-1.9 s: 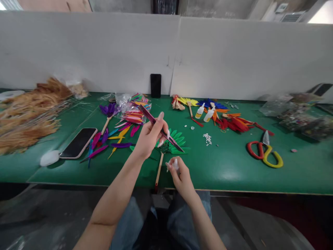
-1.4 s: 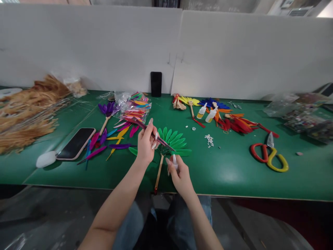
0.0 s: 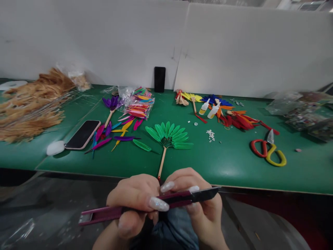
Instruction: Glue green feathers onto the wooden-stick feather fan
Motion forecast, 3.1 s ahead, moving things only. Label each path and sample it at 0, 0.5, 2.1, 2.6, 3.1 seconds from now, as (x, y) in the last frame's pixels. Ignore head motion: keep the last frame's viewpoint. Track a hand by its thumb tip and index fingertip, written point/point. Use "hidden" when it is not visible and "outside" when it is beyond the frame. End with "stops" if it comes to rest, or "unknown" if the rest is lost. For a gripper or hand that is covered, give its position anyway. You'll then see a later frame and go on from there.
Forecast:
small glue bottle: (193, 195) (197, 210) (206, 225) (192, 223) (187, 187)
left hand: (118, 230)/(164, 207) (106, 244)/(158, 229) unknown
right hand: (184, 205)/(168, 193) (203, 235)/(174, 215) (202, 222)/(184, 233) (191, 193)/(180, 225) (174, 183)/(173, 172)

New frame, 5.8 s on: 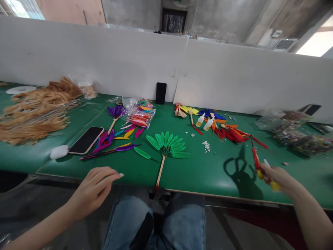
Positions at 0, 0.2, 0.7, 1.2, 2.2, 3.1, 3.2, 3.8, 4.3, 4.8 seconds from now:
small glue bottle: (267, 169) (234, 187) (170, 203) (194, 193) (200, 196) (205, 198) (205, 198) (200, 187) (197, 173) (197, 174)
red and yellow scissors: (259, 165) (221, 165) (151, 167) (130, 158) (142, 196) (147, 202) (147, 202) (147, 192) (151, 178) (152, 178)
left hand: (112, 181)/(123, 176) (155, 188)/(164, 183) (163, 175)/(168, 168) (127, 164)/(128, 150) (132, 214)/(140, 181) (140, 226)/(137, 200) (141, 226)/(135, 206) (145, 198)/(133, 195) (151, 183)/(142, 185) (157, 194)/(141, 182)
right hand: (255, 164)/(261, 175) (219, 184)/(219, 179) (157, 206)/(156, 197) (177, 180)/(175, 197) (186, 186)/(176, 162) (194, 185)/(188, 160) (193, 185)/(188, 159) (187, 178)/(181, 155) (187, 164)/(180, 150) (187, 165)/(179, 151)

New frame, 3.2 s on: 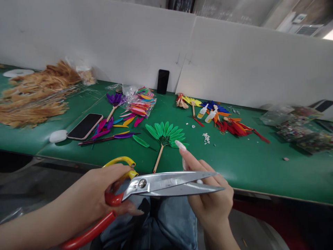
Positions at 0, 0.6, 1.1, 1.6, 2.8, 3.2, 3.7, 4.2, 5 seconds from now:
small glue bottle: (199, 184) (195, 174) (193, 161) (193, 163) (212, 174) (228, 202) (225, 204) (252, 233) (237, 195)
red and yellow scissors: (139, 186) (141, 177) (145, 164) (147, 163) (141, 135) (145, 141) (178, 159) (232, 159) (234, 163)
left hand: (134, 208)/(129, 190) (140, 183)/(128, 180) (147, 170)/(138, 170) (151, 179)/(137, 168) (154, 140)/(143, 145) (153, 146)/(141, 152) (184, 167)/(170, 162) (239, 168)/(228, 160) (221, 178)/(226, 183)
right hand: (188, 172)/(184, 145) (183, 166)/(177, 142) (184, 153)/(177, 138) (183, 153)/(176, 139) (198, 159)/(196, 143) (202, 175)/(217, 166) (215, 205)/(197, 183) (264, 226)/(220, 216) (264, 185)/(234, 186)

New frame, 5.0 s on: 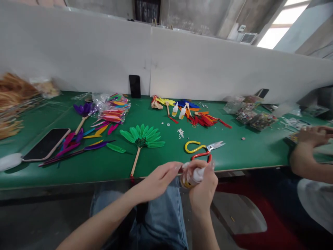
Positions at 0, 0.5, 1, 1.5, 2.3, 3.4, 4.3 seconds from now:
small glue bottle: (193, 177) (172, 153) (174, 152) (173, 153) (151, 163) (115, 156) (126, 135)
green feather: (117, 149) (117, 149) (117, 149) (117, 149) (119, 144) hidden (147, 137)
purple feather: (96, 146) (96, 146) (99, 141) (92, 139) (80, 136) stops
left hand: (181, 166)/(188, 169) (97, 154)/(99, 145) (94, 145)/(101, 141) (88, 137)/(91, 134) (117, 147)/(120, 144) (114, 152)/(127, 147) (133, 135)/(131, 138)
right hand: (209, 163)/(190, 170) (166, 149)/(170, 148) (166, 151)/(169, 150) (166, 151)/(169, 150) (147, 158)/(148, 160) (114, 155)/(114, 149) (146, 134)/(145, 135)

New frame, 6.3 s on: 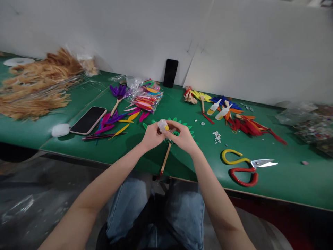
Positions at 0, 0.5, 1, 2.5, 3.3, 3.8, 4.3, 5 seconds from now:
left hand: (170, 132)/(170, 130) (167, 134)/(168, 131) (169, 134)/(169, 132) (173, 130)/(164, 133) (177, 138)/(170, 136) (175, 137)/(168, 137) stops
right hand: (164, 132)/(161, 123) (160, 131)/(157, 121) (162, 132)/(159, 122) (197, 132)/(193, 128) (190, 161)/(187, 159) (180, 166)/(177, 164) (179, 167)/(176, 164) (177, 167)/(173, 162)

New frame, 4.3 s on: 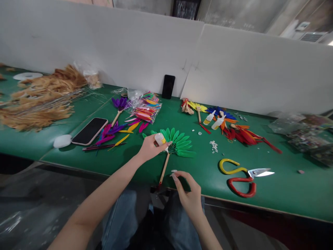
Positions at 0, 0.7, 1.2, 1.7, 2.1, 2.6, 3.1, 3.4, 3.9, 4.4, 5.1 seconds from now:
right hand: (177, 178)/(175, 175) (175, 177)/(172, 172) (176, 177)/(172, 173) (176, 178)/(173, 174) (176, 177)/(173, 174) (165, 181)/(162, 171) (174, 161)/(173, 149) stops

